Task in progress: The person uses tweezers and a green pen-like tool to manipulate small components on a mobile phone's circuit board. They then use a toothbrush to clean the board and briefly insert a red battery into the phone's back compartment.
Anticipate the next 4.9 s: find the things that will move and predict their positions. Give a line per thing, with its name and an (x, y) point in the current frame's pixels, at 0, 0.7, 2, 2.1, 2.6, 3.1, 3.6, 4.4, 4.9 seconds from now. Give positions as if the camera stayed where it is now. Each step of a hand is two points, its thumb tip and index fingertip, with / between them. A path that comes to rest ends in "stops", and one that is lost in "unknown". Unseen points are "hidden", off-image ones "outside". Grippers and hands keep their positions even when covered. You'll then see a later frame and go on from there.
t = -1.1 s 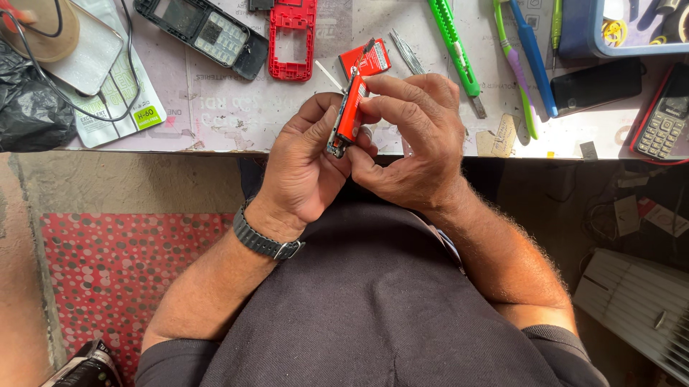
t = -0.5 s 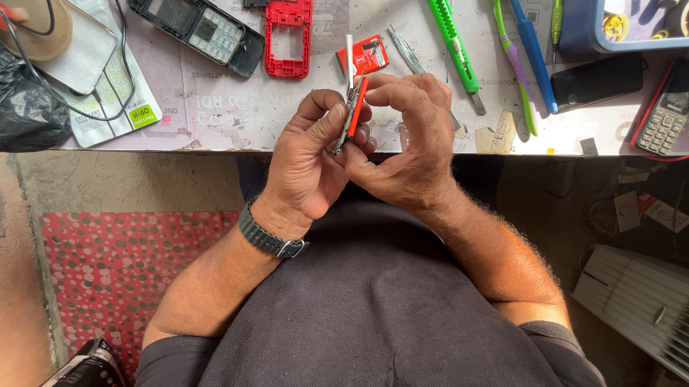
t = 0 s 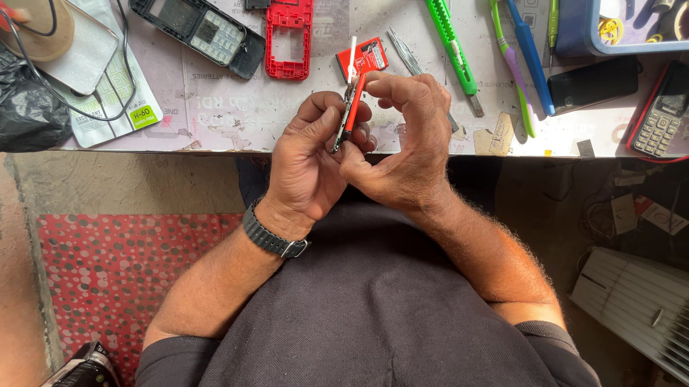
phone circuit board with screen: (347, 105) (351, 103) (327, 76) (328, 76) (334, 76) stops
metal tweezers: (410, 62) (410, 62) (410, 62) (414, 127) (405, 91) (387, 120) stops
left hand: (329, 111)/(341, 106) (335, 118)/(334, 108) (326, 92)/(309, 93) (327, 92)/(310, 93) (334, 92)/(316, 95) stops
right hand: (350, 143)/(374, 86) (352, 141)/(388, 87) (442, 69)/(447, 4) (443, 84)/outside (444, 101)/(425, 85) (383, 121)/(406, 112) stops

